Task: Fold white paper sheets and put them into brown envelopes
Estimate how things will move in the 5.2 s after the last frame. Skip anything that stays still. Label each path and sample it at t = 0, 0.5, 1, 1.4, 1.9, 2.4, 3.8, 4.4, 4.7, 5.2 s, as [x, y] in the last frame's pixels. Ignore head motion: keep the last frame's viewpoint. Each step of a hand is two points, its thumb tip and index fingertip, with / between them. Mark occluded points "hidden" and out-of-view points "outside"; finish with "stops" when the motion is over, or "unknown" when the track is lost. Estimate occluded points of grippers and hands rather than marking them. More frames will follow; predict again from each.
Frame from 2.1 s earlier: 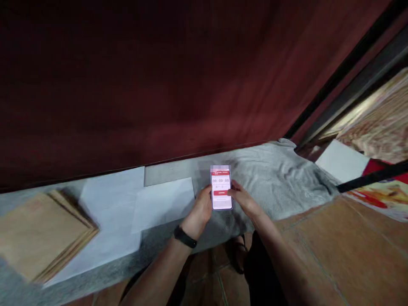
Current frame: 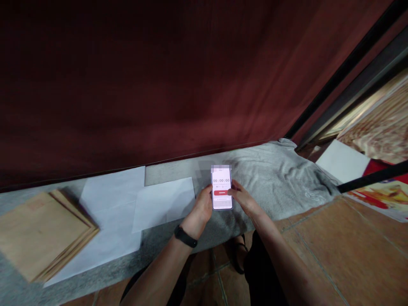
smartphone in a lavender case: [222, 188] [227, 187] [247, 180] [247, 183] stops
folded white paper sheet: [164, 204] [164, 204] [164, 204] [164, 204] [160, 204] [164, 203] [179, 193] [182, 195] [182, 196] [185, 197]
left hand: [217, 185]/[222, 183] [219, 184]/[225, 184] [198, 185]/[200, 182] [158, 200]/[155, 191] [146, 207]/[141, 199] [148, 205]/[140, 191] [179, 205]/[175, 192] [197, 212]/[197, 195] [196, 215]/[199, 200] [193, 220]/[197, 206]
right hand: [227, 193]/[224, 187] [231, 180]/[228, 184] [251, 173]/[248, 178] [249, 173]/[250, 172] [192, 196]/[194, 193] [192, 196]/[190, 197] [206, 190]/[204, 188] [208, 190]/[206, 190] [209, 191]/[207, 190] [214, 190]/[213, 185]

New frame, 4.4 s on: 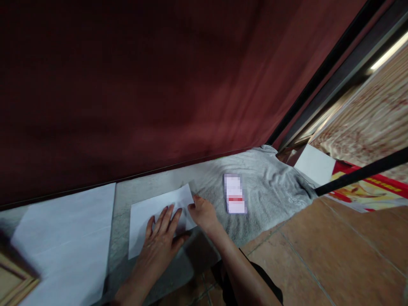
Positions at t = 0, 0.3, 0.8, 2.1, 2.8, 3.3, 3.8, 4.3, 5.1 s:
folded white paper sheet: [161, 217] [162, 219] [164, 221] [163, 224] [156, 220] [143, 217] [136, 249] [156, 248] [156, 255]
left hand: [181, 233]/[180, 213] [180, 238]/[183, 219] [175, 245]/[180, 227] [149, 230]/[133, 214] [130, 221]/[130, 224] [104, 229]/[122, 216] [115, 280]/[147, 258] [124, 271]/[153, 258] [126, 285]/[157, 263]
right hand: [193, 206]/[191, 206] [194, 207]/[192, 205] [200, 206]/[198, 199] [192, 205]/[195, 192] [190, 195]/[192, 192] [191, 194]/[189, 187] [190, 239]/[183, 235] [211, 238]/[195, 233] [156, 285]/[147, 268]

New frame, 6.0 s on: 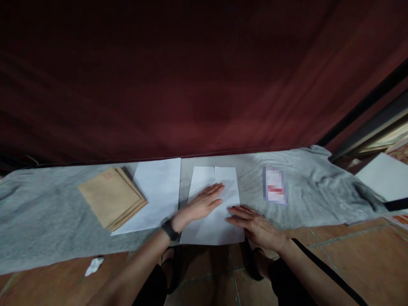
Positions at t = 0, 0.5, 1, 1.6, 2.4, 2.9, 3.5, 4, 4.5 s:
folded white paper sheet: [214, 207] [212, 202] [215, 202] [215, 189] [214, 184] stops
left hand: [220, 202]/[225, 188] [203, 185]/[200, 175] [185, 232]/[199, 217] [195, 195]/[196, 200] [194, 183]/[193, 186] [195, 181]/[191, 182] [195, 181]/[193, 182] [207, 181]/[206, 172] [211, 183]/[210, 174]
right hand: [248, 230]/[226, 222] [251, 226]/[227, 218] [242, 221]/[235, 218] [238, 192]/[237, 197] [234, 182]/[238, 185] [234, 177]/[238, 178] [215, 185]/[217, 174] [216, 187]/[217, 175] [213, 184]/[211, 174]

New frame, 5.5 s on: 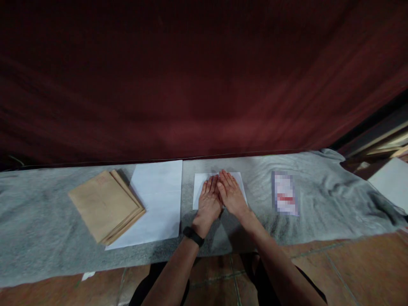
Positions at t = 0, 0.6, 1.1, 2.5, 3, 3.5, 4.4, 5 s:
folded white paper sheet: [219, 190] [218, 191] [219, 189] [219, 174] [222, 194] [218, 196] [222, 196] [222, 195]
left hand: [219, 194]/[220, 180] [206, 189]/[203, 177] [218, 195]/[219, 182] [197, 180]/[199, 176] [207, 197]/[202, 181] [199, 193]/[194, 175] [210, 196]/[205, 182] [216, 196]/[214, 182]
right hand: [220, 186]/[220, 174] [228, 188]/[232, 175] [220, 192]/[220, 180] [227, 190]/[221, 181] [249, 188]/[249, 181] [221, 199]/[221, 186] [238, 193]/[241, 181] [227, 192]/[229, 179]

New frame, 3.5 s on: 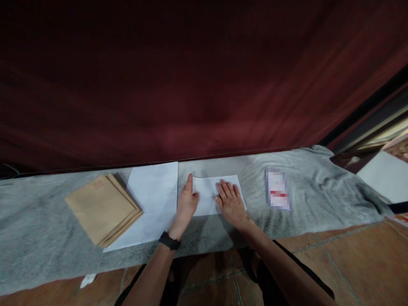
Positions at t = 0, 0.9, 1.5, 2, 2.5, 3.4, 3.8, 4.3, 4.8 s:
folded white paper sheet: [214, 195] [218, 195] [218, 194] [217, 195] [219, 194] stops
left hand: [195, 192]/[190, 175] [206, 195]/[201, 182] [211, 195]/[209, 181] [204, 196]/[200, 183] [204, 195]/[200, 183] [203, 218]/[221, 207] [200, 222]/[219, 217] [209, 217]/[215, 213] [208, 209]/[210, 213]
right hand: [217, 198]/[217, 185] [232, 191]/[235, 179] [223, 190]/[224, 178] [235, 189]/[239, 178] [236, 190]/[237, 190] [252, 196]/[246, 206] [218, 209]/[212, 200] [243, 201]/[231, 196] [239, 208]/[235, 209]

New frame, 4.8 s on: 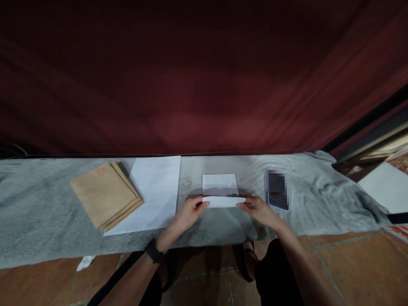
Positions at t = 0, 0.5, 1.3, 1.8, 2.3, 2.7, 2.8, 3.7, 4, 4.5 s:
left hand: [208, 203]/[209, 208] [205, 191]/[205, 195] [205, 185]/[203, 188] [204, 184]/[202, 187] [204, 184]/[201, 186] [225, 192]/[220, 180] [223, 193]/[217, 179] [210, 192]/[208, 179] [211, 193]/[211, 180] [206, 194]/[205, 180]
right hand: [238, 205]/[233, 205] [235, 193]/[235, 197] [232, 184]/[237, 184] [221, 187]/[221, 179] [217, 193]/[219, 180] [221, 195]/[219, 181] [221, 194]/[219, 181] [223, 190]/[224, 177] [216, 194]/[216, 181] [229, 191]/[232, 178]

